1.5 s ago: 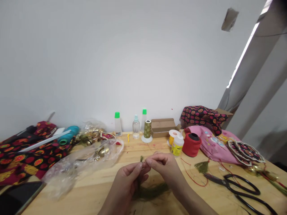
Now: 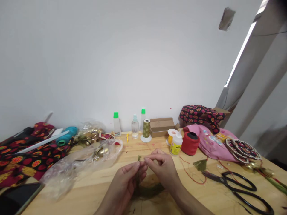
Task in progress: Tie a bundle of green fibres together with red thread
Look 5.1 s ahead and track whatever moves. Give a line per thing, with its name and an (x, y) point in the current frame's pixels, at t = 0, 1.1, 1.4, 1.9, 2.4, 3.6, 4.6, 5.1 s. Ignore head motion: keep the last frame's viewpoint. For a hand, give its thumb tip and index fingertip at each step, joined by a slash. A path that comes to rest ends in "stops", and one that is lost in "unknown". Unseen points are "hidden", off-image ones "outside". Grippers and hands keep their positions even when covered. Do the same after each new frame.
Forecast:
small bundle of green fibres: (138, 173) (140, 177) (139, 179) (140, 179) (138, 173) (137, 171) (136, 171) (135, 172)
left hand: (141, 164)/(145, 162) (144, 170)/(146, 174) (144, 170)/(145, 175) (145, 172)/(146, 177) (140, 165)/(145, 167) (138, 159)/(142, 159) (138, 160)/(141, 156) (137, 157)/(140, 156)
right hand: (146, 159)/(143, 161) (146, 164)/(144, 164) (146, 168)/(143, 169) (147, 164)/(147, 170) (151, 153)/(143, 154) (140, 165)/(136, 170) (142, 164)/(138, 170) (141, 166)/(137, 172)

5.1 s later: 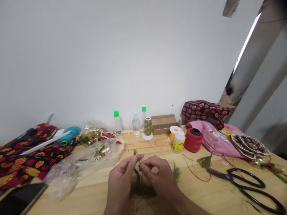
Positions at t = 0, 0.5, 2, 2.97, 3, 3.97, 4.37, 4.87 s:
small bundle of green fibres: (136, 171) (136, 171) (141, 169) (145, 178) (145, 178) (148, 159) (153, 179) (148, 175)
left hand: (138, 156)/(141, 155) (134, 157)/(139, 155) (142, 159)/(146, 154) (150, 165)/(153, 179) (150, 165)/(153, 179) (138, 149)/(141, 144) (150, 161)/(153, 159) (158, 164)/(157, 173)
right hand: (143, 165)/(139, 171) (142, 167)/(138, 172) (144, 164)/(141, 169) (147, 161)/(149, 173) (147, 161)/(150, 173) (157, 161)/(153, 178) (168, 184)/(167, 195) (159, 184)/(158, 183)

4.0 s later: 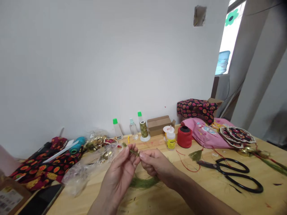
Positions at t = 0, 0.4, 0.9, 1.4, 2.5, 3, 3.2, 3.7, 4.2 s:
small bundle of green fibres: (136, 154) (141, 170) (140, 169) hidden (119, 176) (124, 170) (124, 171) (125, 176) (135, 177)
left hand: (129, 148)/(130, 144) (140, 157)/(141, 155) (148, 159)/(148, 167) unknown
right hand: (141, 155)/(139, 168) (153, 173)/(153, 182) (150, 175)/(150, 176) (153, 203)/(157, 207) (141, 180)/(145, 180) (138, 181)/(141, 176) (138, 179)/(141, 175) (143, 163)/(143, 165) (145, 159)/(146, 155)

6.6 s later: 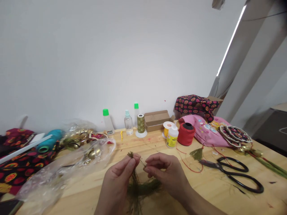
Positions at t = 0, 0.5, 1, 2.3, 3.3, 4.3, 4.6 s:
small bundle of green fibres: (134, 176) (135, 175) (136, 177) (133, 175) (140, 172) (139, 186) (139, 189)
left hand: (135, 159)/(139, 157) (135, 159)/(139, 158) (139, 163)/(142, 158) (132, 156)/(133, 154) (139, 159)/(145, 156) (150, 167)/(150, 182) (150, 170)/(150, 185)
right hand: (145, 171)/(145, 164) (148, 165)/(150, 160) (148, 164)/(149, 161) (148, 163)/(150, 160) (144, 169)/(140, 161) (144, 171)/(142, 173) (147, 170)/(148, 177)

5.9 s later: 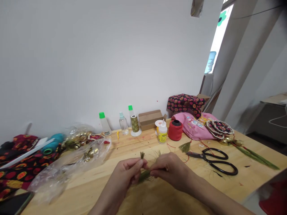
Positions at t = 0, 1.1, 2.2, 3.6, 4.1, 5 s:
small bundle of green fibres: (142, 170) (139, 170) (139, 185) (106, 176) (118, 170) (131, 166)
left hand: (145, 160)/(148, 171) (144, 166)/(145, 172) (149, 168)/(145, 185) (111, 160)/(109, 163) (122, 152)/(124, 151) (134, 153)/(138, 150)
right hand: (150, 174)/(150, 181) (147, 147)/(146, 156) (146, 167)/(144, 169) (132, 170)/(135, 172) (136, 155)/(138, 151) (135, 160)/(137, 156)

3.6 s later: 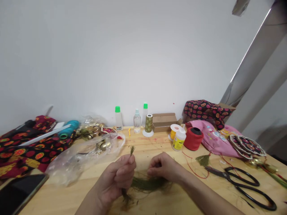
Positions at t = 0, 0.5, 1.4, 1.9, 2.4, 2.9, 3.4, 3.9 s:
small bundle of green fibres: (126, 176) (134, 171) (148, 169) (147, 170) (149, 170) stops
left hand: (131, 159)/(129, 162) (139, 151)/(141, 151) (152, 156)/(156, 153) (151, 155)/(156, 154) (152, 157)/(155, 165) (153, 157)/(155, 169) (154, 158)/(155, 169) (153, 158)/(157, 167)
right hand: (147, 173)/(148, 176) (154, 158)/(154, 154) (152, 162)/(154, 159) (151, 162)/(153, 159) (153, 157)/(154, 160) (156, 152)/(156, 157) (154, 156)/(153, 157) (154, 156)/(153, 158)

